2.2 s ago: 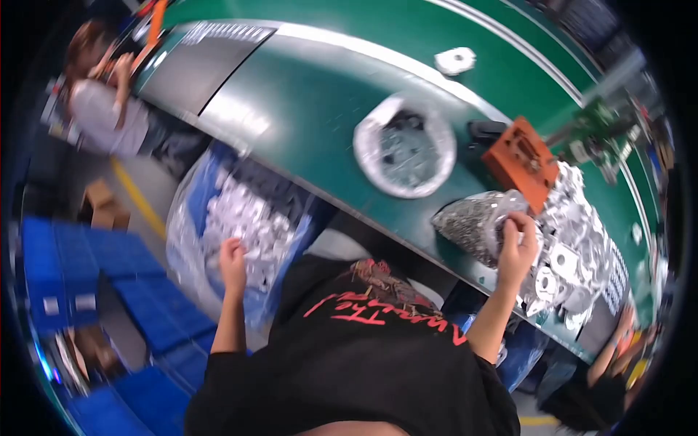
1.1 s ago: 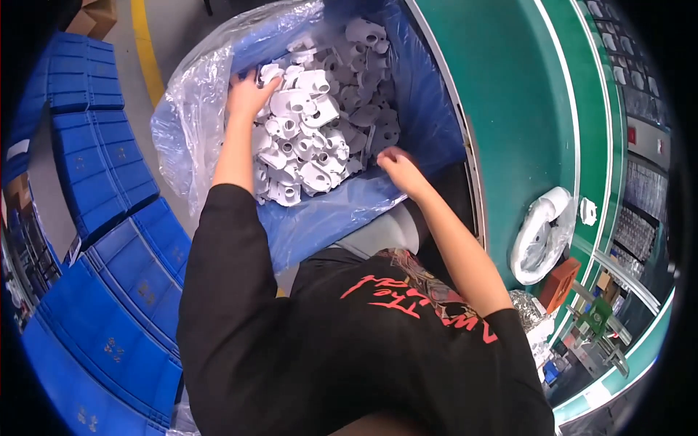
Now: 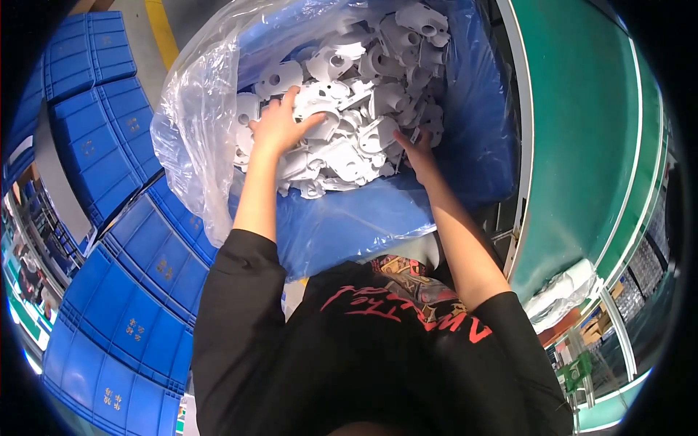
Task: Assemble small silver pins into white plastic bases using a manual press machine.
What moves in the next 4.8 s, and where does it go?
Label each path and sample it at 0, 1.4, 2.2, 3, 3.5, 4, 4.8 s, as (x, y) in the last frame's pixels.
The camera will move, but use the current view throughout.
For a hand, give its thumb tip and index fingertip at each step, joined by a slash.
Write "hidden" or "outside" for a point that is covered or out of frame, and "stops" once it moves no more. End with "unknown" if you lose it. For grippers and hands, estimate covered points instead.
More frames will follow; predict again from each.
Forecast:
bunch of white plastic bases: (351, 122) (352, 129) (365, 141) (375, 145) (340, 137) (361, 161) (574, 160)
left hand: (325, 120)/(294, 89) (322, 116)/(309, 107) (348, 129)/(334, 118) (344, 124)/(349, 122) (291, 133)/(310, 115) (258, 382)/(255, 195) (617, 217)/(635, 150)
right hand: (393, 135)/(420, 122) (385, 130)/(395, 121) (396, 126)/(400, 123) (406, 126)/(396, 134) (383, 135)/(367, 148) (527, 236)/(451, 199) (639, 234)/(638, 210)

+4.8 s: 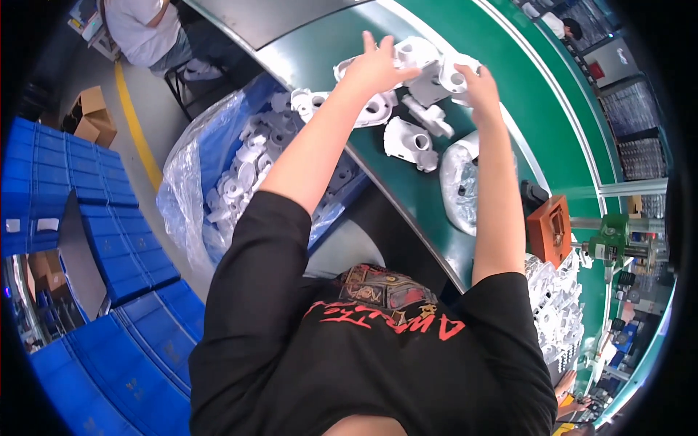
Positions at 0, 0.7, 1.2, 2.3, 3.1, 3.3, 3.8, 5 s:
bunch of white plastic bases: (401, 96) (369, 101) stops
left hand: (416, 74)/(387, 41) (241, 211)/(232, 211) (261, 219)/(247, 221) (251, 228)/(240, 233) (250, 233)/(246, 242) (249, 238)/(248, 239) (249, 242)/(253, 241) (255, 223)/(267, 222)
right hand: (455, 61)/(462, 61) (288, 182)/(291, 175) (313, 187)/(326, 182) (310, 221)/(316, 189) (305, 219)/(308, 193) (307, 221)/(310, 190) (306, 217)/(310, 188) (304, 204)/(304, 172)

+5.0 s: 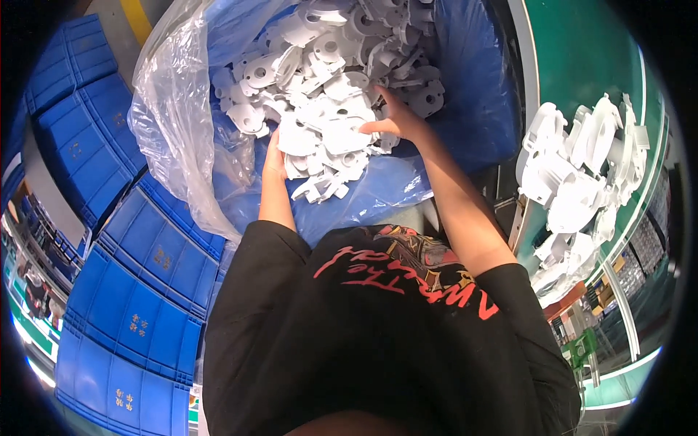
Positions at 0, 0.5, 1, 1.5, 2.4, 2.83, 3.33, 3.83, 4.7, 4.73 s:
bunch of white plastic bases: (330, 129) (321, 130) (323, 129) (325, 130) (329, 139) (331, 139) (330, 134) (339, 127) (341, 117) (335, 120)
left hand: (280, 124)/(296, 122) (278, 129)/(291, 131) (286, 129)/(280, 119) (285, 123)/(281, 118) (282, 122)/(304, 119) (283, 128)/(306, 125) (282, 119)/(305, 116) (286, 120)/(311, 113) (303, 101)/(324, 102) (304, 102)/(324, 103)
right hand: (364, 129)/(375, 80) (351, 132)/(369, 91) (355, 125)/(380, 83) (362, 127)/(398, 88) (356, 136)/(370, 82) (352, 138)/(372, 77) (354, 144)/(368, 82) (363, 144)/(374, 86) (356, 144)/(369, 109) (357, 142)/(372, 103)

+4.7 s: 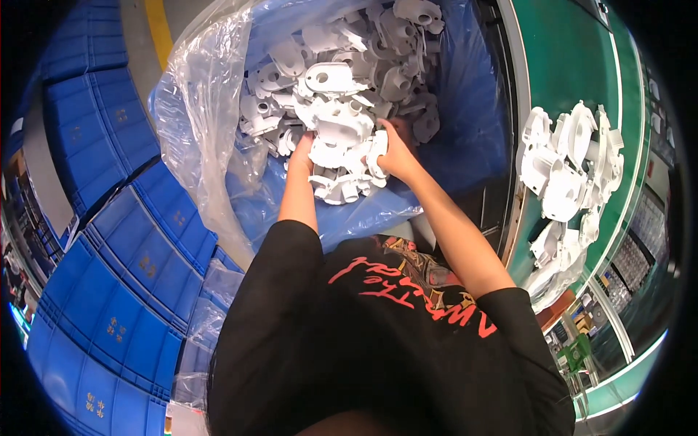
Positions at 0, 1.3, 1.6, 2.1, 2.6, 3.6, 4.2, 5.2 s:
bunch of white plastic bases: (345, 137) (309, 114) (383, 75) (616, 170) (593, 160) hidden hidden hidden
left hand: (318, 116)/(336, 122) (280, 99)/(310, 70) (313, 14)/outside (642, 183)/(650, 119) (614, 120)/(616, 75) (282, 140)/(270, 152) (278, 143)/(280, 150) (283, 129)/(296, 124)
right hand: (368, 157)/(384, 124) (341, 152)/(374, 107) (450, 210)/(578, 166) (628, 195)/(650, 195) (609, 220)/(628, 201) (397, 122)/(410, 119) (373, 131)/(408, 98) (381, 122)/(401, 114)

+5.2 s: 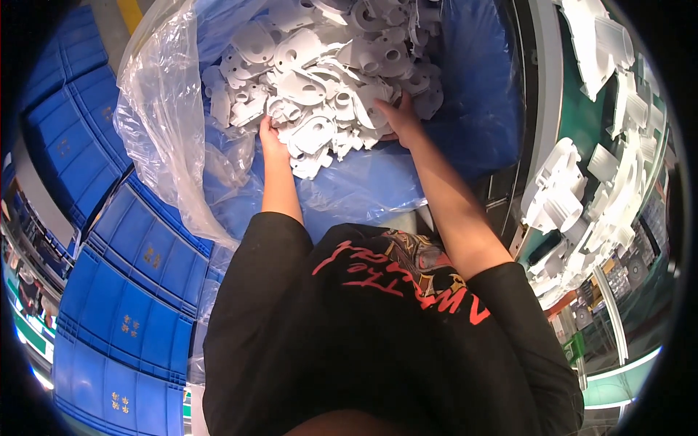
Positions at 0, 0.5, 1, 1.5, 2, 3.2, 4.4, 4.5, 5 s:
bunch of white plastic bases: (325, 109) (328, 104) (339, 81) (339, 77) (331, 79) (341, 86) hidden (655, 302) (631, 279)
left hand: (268, 112)/(281, 105) (264, 98)/(279, 88) (268, 69)/(286, 63) (258, 54)/(286, 49) (259, 51)/(282, 49) (296, 92)/(287, 64) unknown
right hand: (372, 101)/(397, 87) (382, 94)/(415, 90) (389, 101)/(404, 71) (401, 59)/(387, 64) (394, 46)/(432, 36) (391, 63)/(371, 62) unknown

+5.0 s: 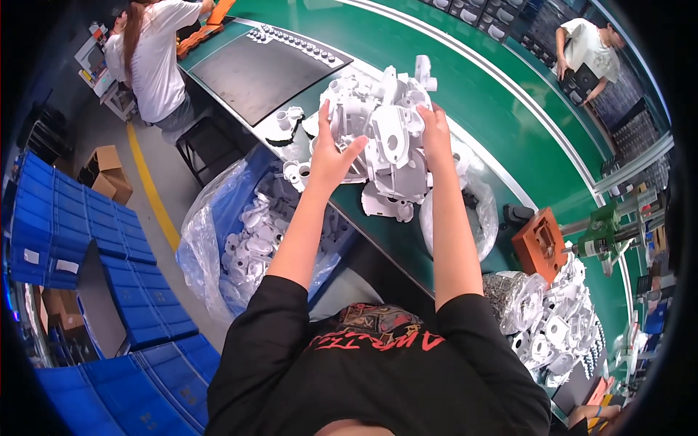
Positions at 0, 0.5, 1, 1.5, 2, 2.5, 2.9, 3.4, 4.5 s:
bunch of white plastic bases: (382, 129) (403, 138) (410, 160) (399, 154) stops
left hand: (365, 137)/(327, 100) (394, 167)/(361, 116) (406, 189)/(391, 142) (397, 232)/(382, 181) (399, 239)/(392, 196) (266, 267)/(255, 259) (260, 276)/(256, 277) (275, 286)/(279, 294) (296, 259)/(295, 257)
right hand: (422, 105)/(427, 99) (432, 105)/(440, 104) (456, 97)/(455, 94) (464, 111)/(469, 110) (467, 125)/(471, 126) (464, 89)/(463, 94) (449, 65)/(443, 72) (359, 86)/(350, 92) (313, 233)/(331, 223)

